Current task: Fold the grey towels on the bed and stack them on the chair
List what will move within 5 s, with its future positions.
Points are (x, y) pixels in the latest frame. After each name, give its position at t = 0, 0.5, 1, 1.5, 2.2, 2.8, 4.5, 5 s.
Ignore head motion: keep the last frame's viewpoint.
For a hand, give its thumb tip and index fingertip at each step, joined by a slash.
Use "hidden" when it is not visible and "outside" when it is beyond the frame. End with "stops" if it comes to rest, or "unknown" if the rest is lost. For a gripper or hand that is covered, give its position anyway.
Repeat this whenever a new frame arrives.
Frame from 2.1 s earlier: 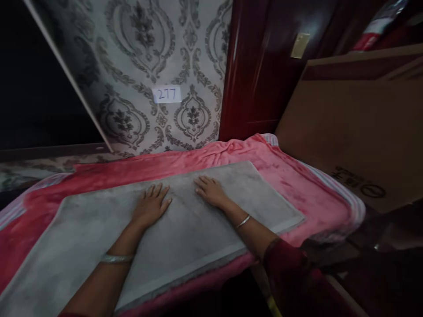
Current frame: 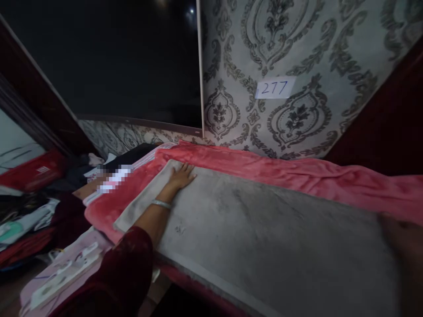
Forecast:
grey towel: (239, 228) (244, 234) (242, 228) (241, 239) stops
left hand: (196, 175)/(193, 166) (182, 169)/(178, 162) (182, 168)/(178, 160) (211, 182)/(212, 170) (161, 180)/(162, 171) (190, 236)/(197, 214) (260, 303)/(261, 260) (154, 222)/(151, 205)

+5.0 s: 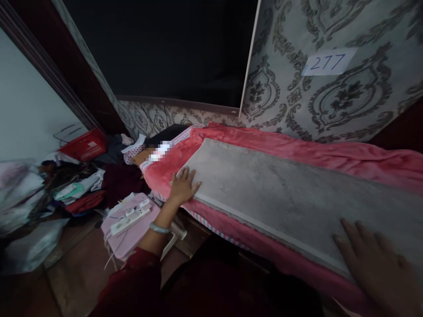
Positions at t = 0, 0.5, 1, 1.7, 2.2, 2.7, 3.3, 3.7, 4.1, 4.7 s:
grey towel: (281, 195) (281, 195) (281, 195) (281, 195) (281, 195) (281, 195) (281, 195) (281, 195) (281, 195) (283, 187)
left hand: (200, 181)/(194, 170) (227, 172)/(225, 159) (203, 154)/(200, 147) (258, 161)/(259, 153) (226, 147)/(229, 141) (213, 140)/(212, 139) (217, 173)/(218, 163) (192, 168)/(191, 162) (260, 211)/(266, 201) (275, 226)/(283, 222)

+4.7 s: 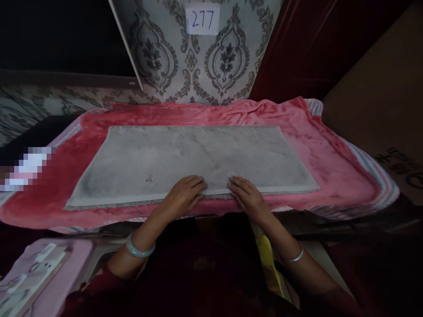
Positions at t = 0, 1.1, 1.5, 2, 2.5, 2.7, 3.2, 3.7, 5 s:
left hand: (202, 194)/(208, 187) (224, 185)/(228, 170) (224, 186)/(229, 170) (223, 187)/(228, 171) (223, 186)/(228, 173) (219, 155)/(221, 147) (213, 151)/(212, 139) stops
right hand: (232, 192)/(224, 186) (262, 174)/(269, 163) (268, 166)/(272, 155) (263, 165)/(269, 156) (250, 155)/(254, 144) (239, 143)/(242, 133) (275, 147)/(279, 140) (233, 133)/(234, 125) (272, 155)/(277, 147)

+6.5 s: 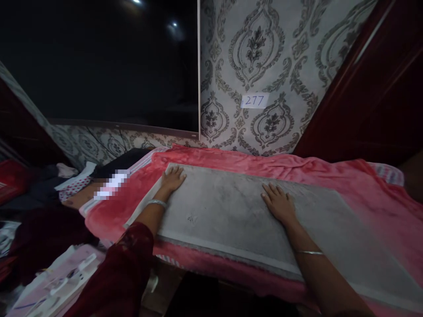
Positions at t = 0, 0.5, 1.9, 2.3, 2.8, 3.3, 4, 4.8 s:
left hand: (186, 176)/(184, 169) (185, 175)/(181, 168) (183, 172)/(181, 168) (182, 172)/(182, 169) (184, 179)/(181, 173) (191, 216)/(190, 201) (166, 204)/(163, 193) (192, 183)/(191, 176)
right hand: (263, 194)/(263, 186) (224, 184)/(226, 174) (303, 208)/(306, 196) (301, 220)/(304, 208) (363, 249)/(366, 240) (274, 234)/(272, 216) (275, 236)/(273, 218) (254, 210)/(253, 198)

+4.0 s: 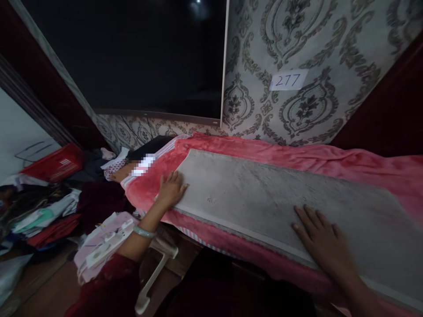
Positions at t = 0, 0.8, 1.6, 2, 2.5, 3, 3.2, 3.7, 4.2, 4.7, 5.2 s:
left hand: (187, 184)/(184, 175) (211, 168)/(210, 161) (199, 156)/(198, 156) (225, 175)/(226, 166) (224, 174)/(221, 165) (240, 169)/(238, 160) (245, 171)/(243, 162) (242, 171)/(242, 163) (219, 163)/(220, 157) (188, 165)/(185, 158) (188, 184)/(187, 173)
right hand: (295, 226)/(295, 209) (274, 199)/(274, 187) stops

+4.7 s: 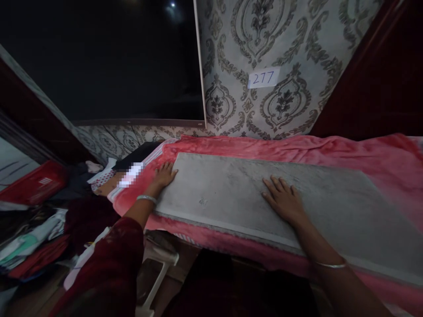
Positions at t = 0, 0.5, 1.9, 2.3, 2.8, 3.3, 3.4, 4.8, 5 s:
left hand: (178, 170)/(173, 163) (179, 190)/(177, 178) (235, 190)/(241, 179) (239, 217)/(250, 208) (262, 195)/(266, 180) (268, 232)/(283, 215) (272, 247)/(291, 235) (260, 185)/(264, 173) unknown
right hand: (264, 192)/(263, 180) (264, 192)/(264, 181) (263, 191)/(263, 179) (268, 187)/(265, 177) (296, 183)/(292, 176) (296, 187)/(293, 179) (296, 187)/(294, 178) (285, 186)/(285, 172) (286, 194)/(286, 179)

